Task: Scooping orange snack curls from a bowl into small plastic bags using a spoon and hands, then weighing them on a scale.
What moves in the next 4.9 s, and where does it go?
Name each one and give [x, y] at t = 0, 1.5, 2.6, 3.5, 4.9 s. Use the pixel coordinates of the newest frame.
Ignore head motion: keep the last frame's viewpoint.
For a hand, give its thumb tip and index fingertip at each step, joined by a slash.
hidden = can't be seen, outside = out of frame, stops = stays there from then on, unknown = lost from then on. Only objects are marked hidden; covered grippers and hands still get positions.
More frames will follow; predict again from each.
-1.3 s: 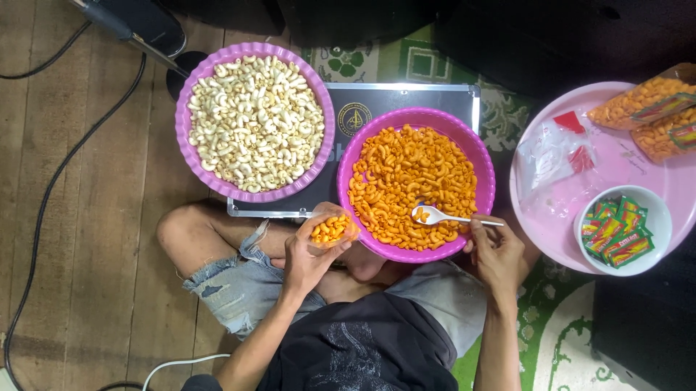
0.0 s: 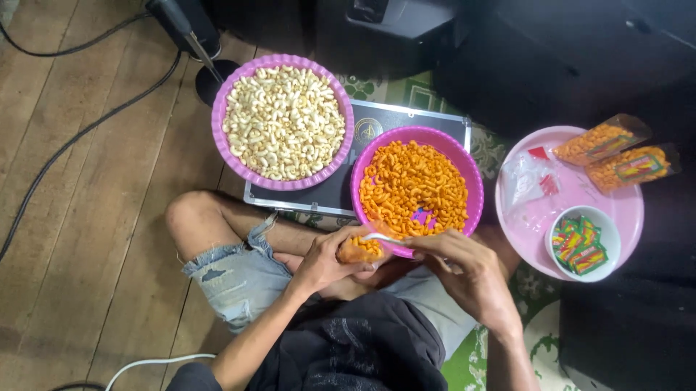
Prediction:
white plastic spoon: [389, 240] [435, 229] [465, 225] [472, 242] [441, 224]
small clear bag of orange curls: [361, 248] [316, 214] [366, 241] [348, 235] [353, 268]
single orange snack curl: hidden hidden [417, 229] [381, 273] hidden
left hand: [371, 271]/[366, 233] [333, 217]/[310, 200] [378, 258]/[371, 230] [363, 255]/[354, 223] [363, 277]/[354, 253]
right hand: [424, 263]/[410, 242] [450, 237]/[446, 235] [489, 234]/[487, 230] [510, 243]/[499, 242] [377, 283]/[381, 260]

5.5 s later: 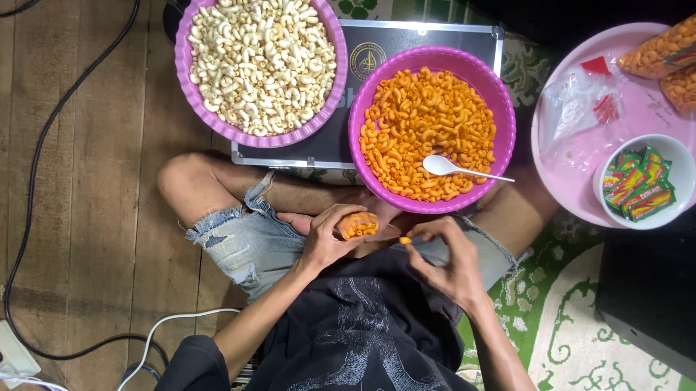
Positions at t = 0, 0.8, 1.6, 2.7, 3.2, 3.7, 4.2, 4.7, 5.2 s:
white plastic spoon: [456, 169] [456, 169] [456, 169] [456, 169] [456, 169] [456, 169] [456, 174] [467, 159] [430, 124]
small clear bag of orange curls: [360, 226] [369, 235] [369, 218] [376, 237] [378, 238] [369, 220] [310, 167] [330, 160] [324, 157]
single orange snack curl: [405, 240] hidden [373, 241] hidden hidden hidden hidden hidden hidden
left hand: [371, 237]/[362, 209] [382, 244]/[379, 223] [383, 236]/[361, 198] [386, 263]/[380, 217] [384, 252]/[376, 213] [369, 231]/[372, 200] [335, 171]/[307, 149] [348, 171]/[322, 142] [343, 169]/[318, 144]
right hand: [407, 246]/[414, 236] [389, 259]/[386, 231] [368, 249]/[380, 236] [413, 267]/[404, 249] [428, 277]/[408, 240] [396, 270]/[366, 254] [477, 186]/[482, 185] [488, 179]/[486, 172] [443, 147]/[443, 142]

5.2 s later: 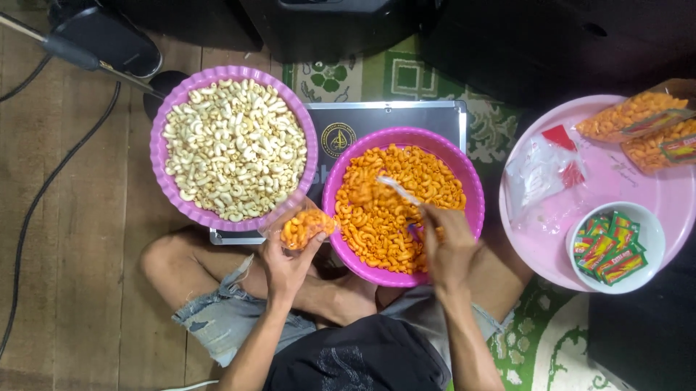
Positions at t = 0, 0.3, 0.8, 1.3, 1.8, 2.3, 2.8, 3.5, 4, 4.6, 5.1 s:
white plastic spoon: [405, 194] [419, 227] [429, 228] [403, 182] [415, 183] [433, 199] [405, 248] [438, 230] [387, 249] [411, 234] [407, 256]
small clear bag of orange curls: [304, 226] [307, 228] [305, 225] [301, 226] [301, 230] [339, 243] [358, 251] [365, 245] [360, 240] [360, 243] [354, 255]
left hand: [325, 236]/[298, 214] [325, 240]/[295, 215] [322, 237]/[295, 213] [321, 236]/[297, 215] [321, 239]/[297, 219] [346, 260]/[336, 230] [359, 268]/[358, 235] [374, 277]/[363, 233] [367, 267]/[352, 231] [367, 267]/[353, 231] [365, 269]/[358, 236]
right hand: [420, 213]/[420, 208] [443, 265]/[445, 246] [444, 245]/[447, 237] [423, 183]/[422, 185] [444, 175]/[443, 179] [479, 187]/[473, 192] [438, 270]/[438, 254] [473, 241]/[480, 232] [404, 283]/[400, 265] [435, 255]/[442, 250] [441, 263]/[442, 255]

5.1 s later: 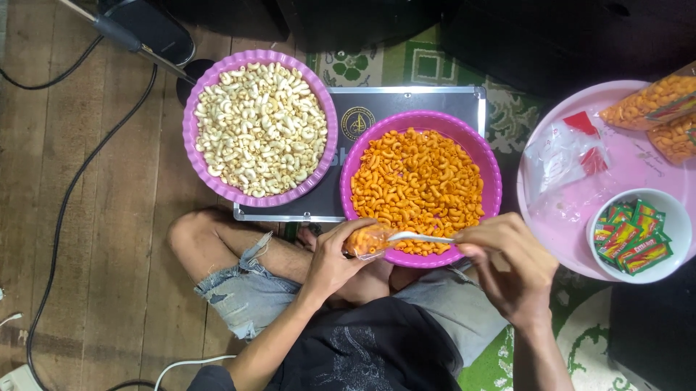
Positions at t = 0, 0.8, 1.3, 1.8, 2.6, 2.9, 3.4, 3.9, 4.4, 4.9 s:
white plastic spoon: [424, 238] [457, 214] stops
small clear bag of orange curls: [370, 240] [372, 233] [359, 238] [374, 233] [376, 232] [369, 235] [370, 239] [369, 237] [358, 239] [346, 244]
left hand: [380, 255]/[375, 222] [380, 258]/[369, 226] [369, 258]/[357, 235] [379, 243]/[367, 221] [382, 250]/[374, 222] [380, 255]/[373, 217] [371, 237]/[379, 224] [353, 230]/[370, 220] [341, 230]/[354, 222] [337, 233]/[349, 224]
right hand: [458, 246]/[459, 238] [400, 252]/[403, 235] [387, 236]/[387, 232] [414, 234]/[417, 217] [404, 227]/[398, 218] [398, 231]/[392, 224] [387, 236]/[382, 224] [423, 220]/[426, 210] [395, 232]/[390, 215] [362, 246]/[369, 232]

